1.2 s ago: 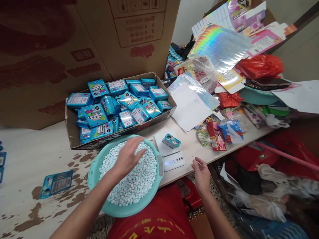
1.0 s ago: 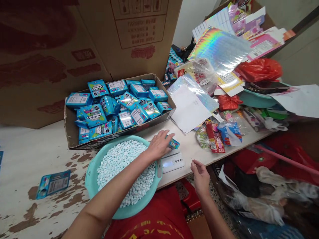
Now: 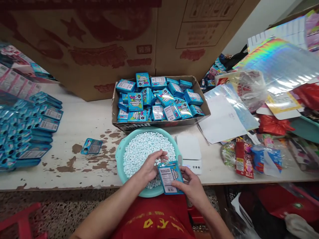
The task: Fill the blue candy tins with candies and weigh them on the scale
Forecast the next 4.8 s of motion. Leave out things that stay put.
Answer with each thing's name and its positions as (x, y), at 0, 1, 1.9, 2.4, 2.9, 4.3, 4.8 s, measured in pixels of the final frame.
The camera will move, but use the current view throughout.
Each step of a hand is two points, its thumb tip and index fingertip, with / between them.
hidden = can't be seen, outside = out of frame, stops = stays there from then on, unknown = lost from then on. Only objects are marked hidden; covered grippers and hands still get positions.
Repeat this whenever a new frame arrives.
blue candy tin: (171, 177) (195, 148) stops
blue candy tin: (172, 113) (173, 112) (173, 180) (167, 168) (162, 166) (173, 169) (175, 169)
left hand: (163, 150)/(166, 154) (168, 111)/(173, 110) (160, 149)/(155, 146) (158, 144)/(155, 146) (157, 142)/(155, 149) (166, 142)/(166, 140) (157, 149)/(154, 150)
right hand: (173, 180)/(174, 171) (212, 159)/(221, 155) (174, 181)/(175, 172) (162, 170)/(166, 163) (157, 170)/(161, 162) (171, 174)/(176, 164) (173, 173)/(176, 166)

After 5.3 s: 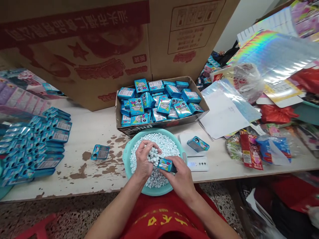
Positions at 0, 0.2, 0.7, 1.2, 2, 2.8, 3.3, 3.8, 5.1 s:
blue candy tin: (198, 144) (198, 144) (198, 144) (198, 144) (198, 144) (178, 132) (107, 153) stops
blue candy tin: (166, 165) (168, 164) (168, 162) (166, 164) (167, 166) (207, 151) (196, 144) (196, 144) (175, 152)
left hand: (153, 143)/(154, 146) (155, 142)/(154, 143) (159, 138)/(158, 145) (160, 140)/(159, 145) (161, 137)/(158, 140) (173, 137)/(173, 136) (107, 157)/(104, 159) unknown
right hand: (162, 166)/(164, 159) (163, 166)/(165, 159) (164, 165)/(167, 159) (163, 167)/(165, 160) (165, 172)/(169, 162) (206, 152)/(211, 148) (209, 150)/(213, 147) (218, 158)/(215, 156) (173, 155)/(175, 148)

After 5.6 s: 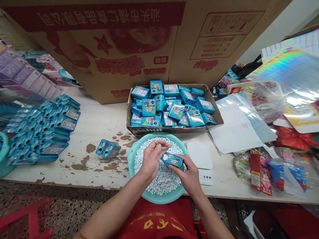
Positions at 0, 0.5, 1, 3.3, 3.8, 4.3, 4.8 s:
blue candy tin: (103, 147) (103, 147) (101, 154) hidden hidden hidden hidden
blue candy tin: (173, 160) (152, 162) (91, 160) hidden hidden hidden hidden
blue candy tin: hidden hidden hidden (186, 173) (176, 169) (177, 168) (179, 167)
left hand: (163, 143)/(166, 143) (144, 168)/(148, 155) (88, 164)/(84, 160) unknown
right hand: (171, 165)/(174, 157) (151, 167)/(153, 153) (115, 157)/(96, 147) (184, 167)/(185, 158) (171, 172)/(174, 163) (172, 172)/(175, 163) (174, 171)/(178, 162)

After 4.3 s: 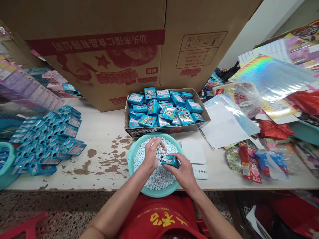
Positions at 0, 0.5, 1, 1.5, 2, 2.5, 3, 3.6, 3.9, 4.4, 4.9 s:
blue candy tin: (170, 161) (172, 160) (171, 161) (175, 162) (177, 161) (166, 161) (166, 161) (167, 162) (170, 160) (172, 161) (198, 152)
left hand: (162, 139)/(160, 144) (166, 139)/(166, 146) (168, 140)/(167, 143) (162, 135)/(162, 139) (165, 151)/(161, 151) (157, 140)/(156, 145) (157, 138)/(156, 146) (162, 137)/(161, 144) (166, 138)/(163, 143) (166, 138)/(164, 142) (154, 132)/(151, 128)
right hand: (165, 164)/(168, 156) (167, 163)/(170, 155) (167, 163)/(171, 156) (173, 164)/(176, 156) (176, 164)/(179, 157) (163, 164)/(166, 157) (161, 164)/(164, 156) (164, 165)/(167, 157) (166, 164)/(169, 156) (169, 164)/(173, 157) (196, 154)/(202, 150)

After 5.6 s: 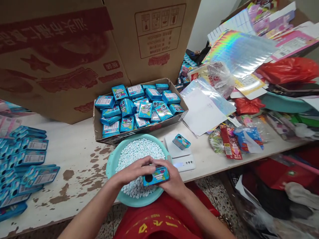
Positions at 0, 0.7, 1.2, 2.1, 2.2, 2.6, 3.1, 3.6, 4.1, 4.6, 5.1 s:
blue candy tin: (156, 176) (160, 179) (147, 171) (147, 169) (146, 169) (149, 170) (148, 169) (149, 172) (158, 178) (151, 171) (146, 173)
left hand: (149, 162)/(152, 157) (147, 153)/(144, 155) (130, 152)/(131, 155) (133, 149)/(135, 156) (134, 148)/(136, 156) (134, 147)/(136, 155) (137, 150)/(139, 162) (133, 144)/(138, 152) (153, 158)/(150, 157) (134, 154)/(135, 157) (130, 151)/(132, 159)
right hand: (155, 178)/(159, 160) (155, 177)/(159, 170) (141, 176)/(143, 167) (140, 173)/(143, 164) (141, 174)/(143, 164) (142, 173)/(144, 164) (143, 174)/(145, 164) (145, 177)/(150, 166) (154, 183)/(159, 173) (147, 175)/(148, 167) (142, 177)/(144, 168)

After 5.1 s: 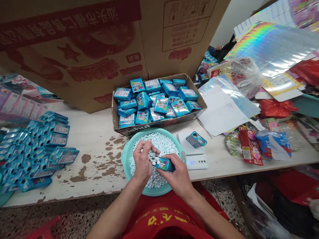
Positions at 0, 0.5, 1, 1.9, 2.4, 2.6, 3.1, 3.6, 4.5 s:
blue candy tin: (196, 140) (196, 140) (196, 140) (196, 140) (197, 139) (187, 148) (171, 160) (198, 141) (197, 137)
blue candy tin: (163, 164) (166, 163) (165, 162) (229, 159) stops
left hand: (151, 140)/(152, 148) (154, 139)/(154, 148) (162, 141)/(158, 149) (158, 143)/(157, 145) (160, 146)/(159, 146) (155, 137)/(161, 139) (156, 143)/(161, 147) (162, 151)/(163, 147) (167, 143)/(168, 143)
right hand: (159, 166)/(161, 158) (161, 166)/(164, 158) (161, 164)/(163, 157) (227, 158)/(237, 158) (196, 140)/(200, 138) (186, 150)/(189, 143) (171, 164)/(172, 157) (198, 146)/(204, 141) (230, 161)/(247, 159)

